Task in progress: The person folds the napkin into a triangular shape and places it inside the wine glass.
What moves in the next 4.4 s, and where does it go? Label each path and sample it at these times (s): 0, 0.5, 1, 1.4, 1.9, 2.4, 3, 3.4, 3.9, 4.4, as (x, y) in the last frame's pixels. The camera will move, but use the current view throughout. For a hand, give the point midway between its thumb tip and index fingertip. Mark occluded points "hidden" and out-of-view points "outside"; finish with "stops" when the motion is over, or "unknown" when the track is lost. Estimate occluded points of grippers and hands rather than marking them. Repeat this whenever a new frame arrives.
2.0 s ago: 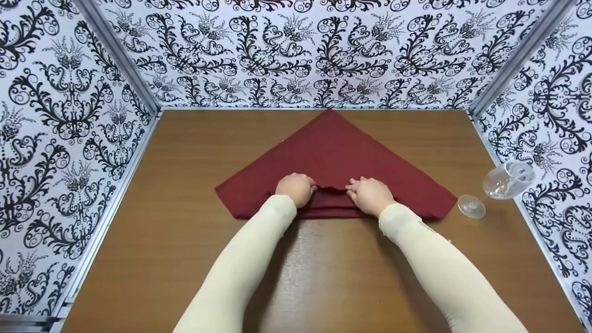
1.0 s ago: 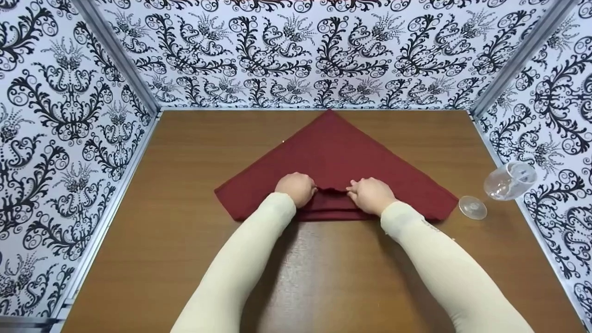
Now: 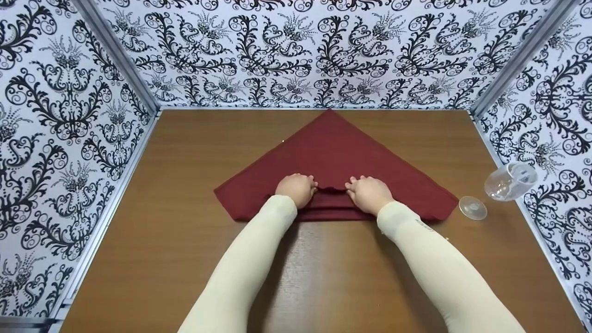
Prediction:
dark red cloth napkin: (332, 175) (332, 176) (331, 176) (330, 177) (331, 184) (331, 184) (331, 184) (332, 184) (332, 186) (334, 190)

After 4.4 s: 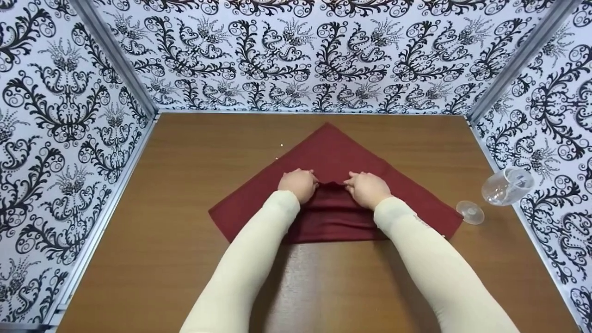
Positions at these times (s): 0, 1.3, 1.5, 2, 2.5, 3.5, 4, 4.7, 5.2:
dark red cloth napkin: (332, 194) (332, 199) (333, 200) (332, 199) (332, 201) (333, 205) stops

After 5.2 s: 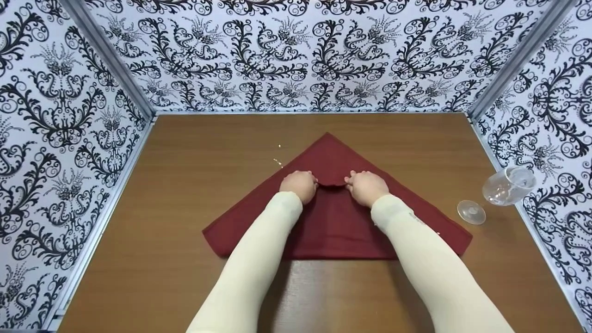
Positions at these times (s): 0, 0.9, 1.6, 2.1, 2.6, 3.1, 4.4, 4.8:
dark red cloth napkin: (332, 209) (332, 213) (331, 215) (332, 215) (332, 215) (332, 216) (332, 219) (333, 223)

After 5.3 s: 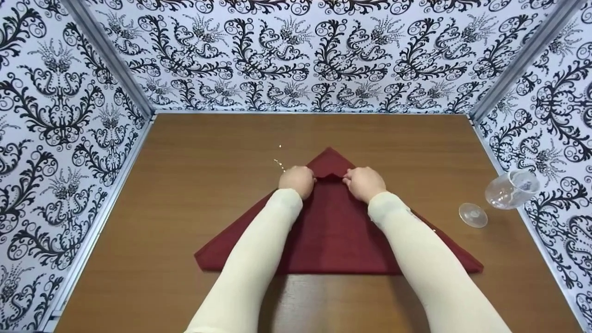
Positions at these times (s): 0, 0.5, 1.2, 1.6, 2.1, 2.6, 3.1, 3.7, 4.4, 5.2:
left hand: (315, 183) (315, 186) (316, 183) (317, 183) (317, 184) (317, 177) (312, 180) (315, 178) (311, 171) (309, 171)

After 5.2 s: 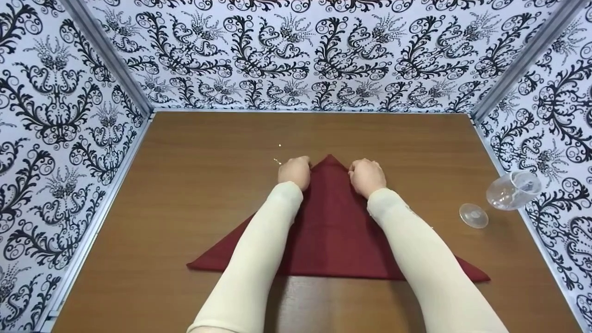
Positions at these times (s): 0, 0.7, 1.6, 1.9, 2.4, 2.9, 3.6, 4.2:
dark red cloth napkin: (333, 230) (333, 229) (333, 228) (333, 229) (332, 226) (331, 222) (329, 216) (329, 215)
left hand: (309, 171) (309, 171) (322, 188) (322, 218) (320, 221) unknown
right hand: (352, 176) (355, 179) (352, 182) (348, 215) (349, 223) unknown

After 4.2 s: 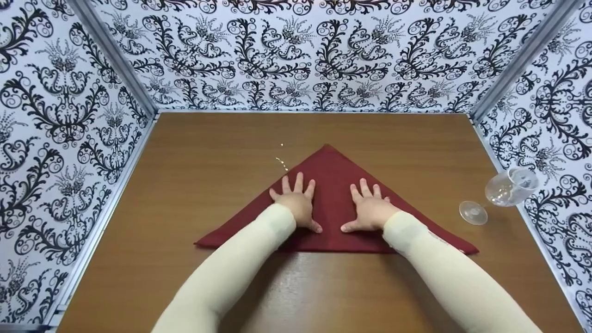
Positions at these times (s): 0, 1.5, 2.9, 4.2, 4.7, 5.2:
dark red cloth napkin: (330, 212) hidden (325, 186) stops

